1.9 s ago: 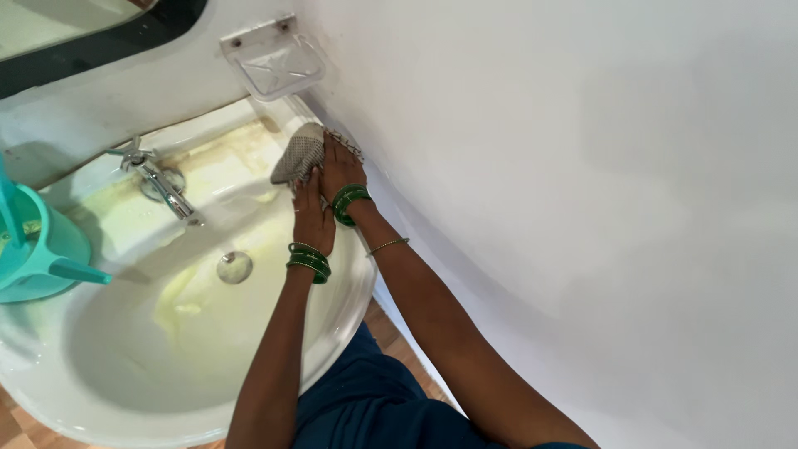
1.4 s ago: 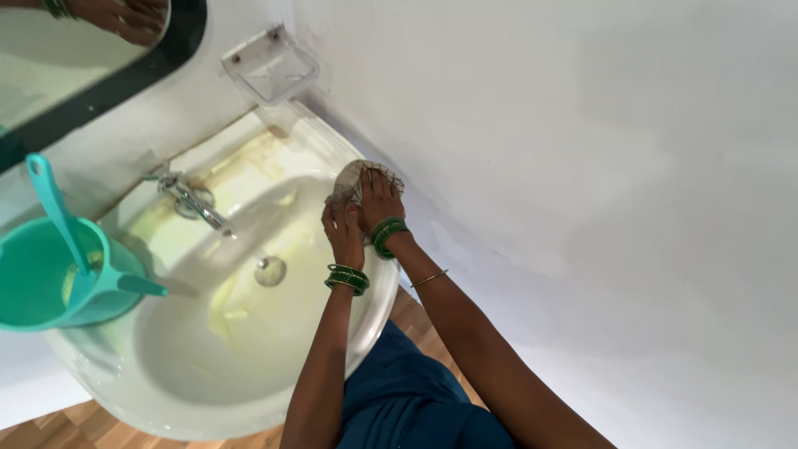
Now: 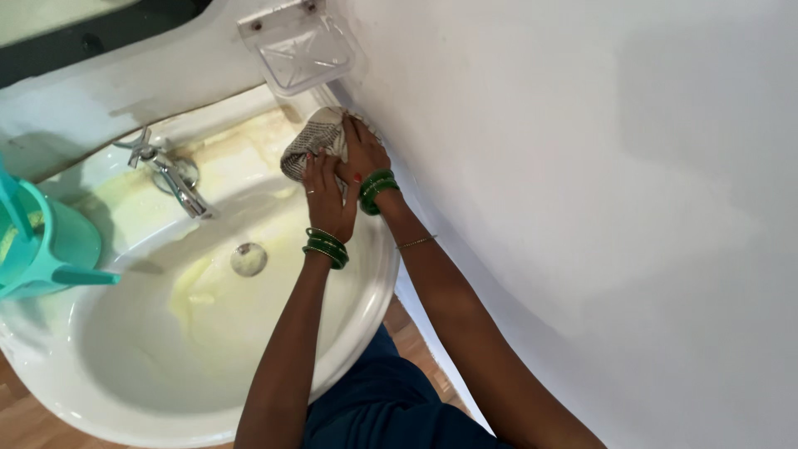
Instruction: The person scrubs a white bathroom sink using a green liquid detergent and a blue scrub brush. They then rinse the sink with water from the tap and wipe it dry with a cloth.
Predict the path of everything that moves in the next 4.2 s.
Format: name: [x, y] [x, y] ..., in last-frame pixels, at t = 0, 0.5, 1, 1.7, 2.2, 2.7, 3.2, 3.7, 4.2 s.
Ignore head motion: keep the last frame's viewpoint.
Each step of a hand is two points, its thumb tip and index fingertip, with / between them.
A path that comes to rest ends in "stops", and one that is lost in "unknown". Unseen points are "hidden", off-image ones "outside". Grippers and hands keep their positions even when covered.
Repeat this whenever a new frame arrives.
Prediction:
grey checked cloth: [323, 143] [368, 199] [382, 254] [306, 340] [206, 408] [133, 388] [117, 345] [200, 342] [324, 295]
left hand: [356, 180]/[335, 155] [381, 238]/[367, 216] [409, 307]/[362, 266] [319, 394]/[283, 346] [216, 440]/[195, 388] [121, 441]/[126, 362] [95, 413]/[114, 311] [203, 396]/[194, 339] [332, 330]/[343, 308]
right hand: [337, 165]/[348, 116] [366, 219]/[371, 173] [377, 261]/[377, 245] [292, 365]/[294, 354] [204, 445]/[201, 392] [112, 430]/[138, 360] [98, 368]/[128, 303] [232, 351]/[209, 329] [309, 319]/[309, 280]

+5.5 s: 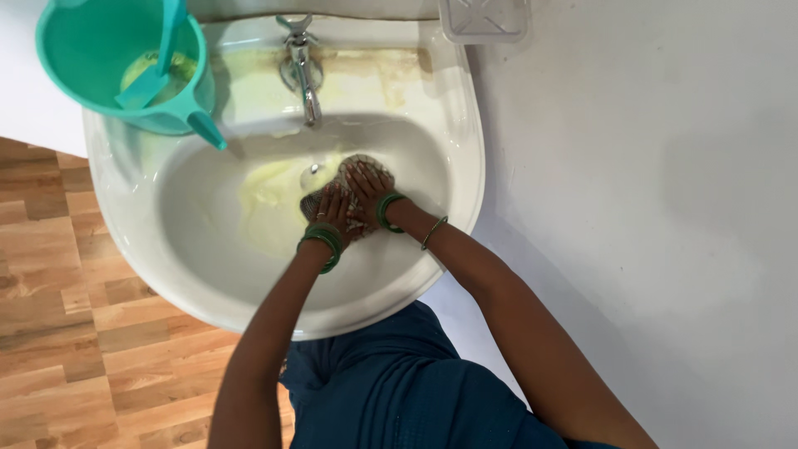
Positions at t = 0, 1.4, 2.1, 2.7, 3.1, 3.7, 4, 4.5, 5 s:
grey checked cloth: [348, 191] [251, 180] [239, 213] [195, 198] [214, 188] [261, 209] [287, 246] [269, 166] [330, 201]
left hand: [363, 229]/[346, 192] [231, 216]/[240, 178] [234, 225]/[223, 217] [186, 219]/[159, 202] [221, 224]/[210, 196] [250, 218]/[237, 201] [263, 257]/[257, 239] [258, 208]/[244, 192] [306, 222]/[310, 202]
right hand: [349, 213]/[348, 174] [224, 211]/[251, 175] [252, 214]/[246, 195] [220, 222]/[206, 212] [253, 187]/[227, 179] [283, 232]/[255, 210] [292, 250]/[277, 247] [293, 179]/[265, 171] [361, 222]/[322, 198]

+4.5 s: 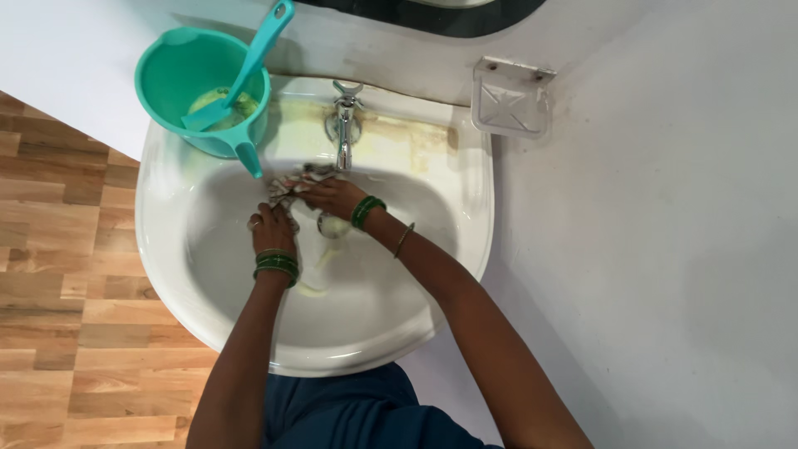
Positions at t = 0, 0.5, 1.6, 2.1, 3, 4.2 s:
grey checked cloth: [299, 186] [347, 229] [389, 206] [297, 183] [382, 253] [377, 218]
left hand: [280, 223]/[271, 206] [320, 244]/[328, 227] [372, 205]/[364, 189] [294, 207]/[286, 195] [371, 272]/[360, 258] [364, 246]/[363, 229]
right hand: [318, 202]/[295, 190] [370, 254]/[340, 225] [411, 202]/[420, 195] [292, 185]/[298, 169] [379, 274]/[380, 241] [377, 225]/[375, 208]

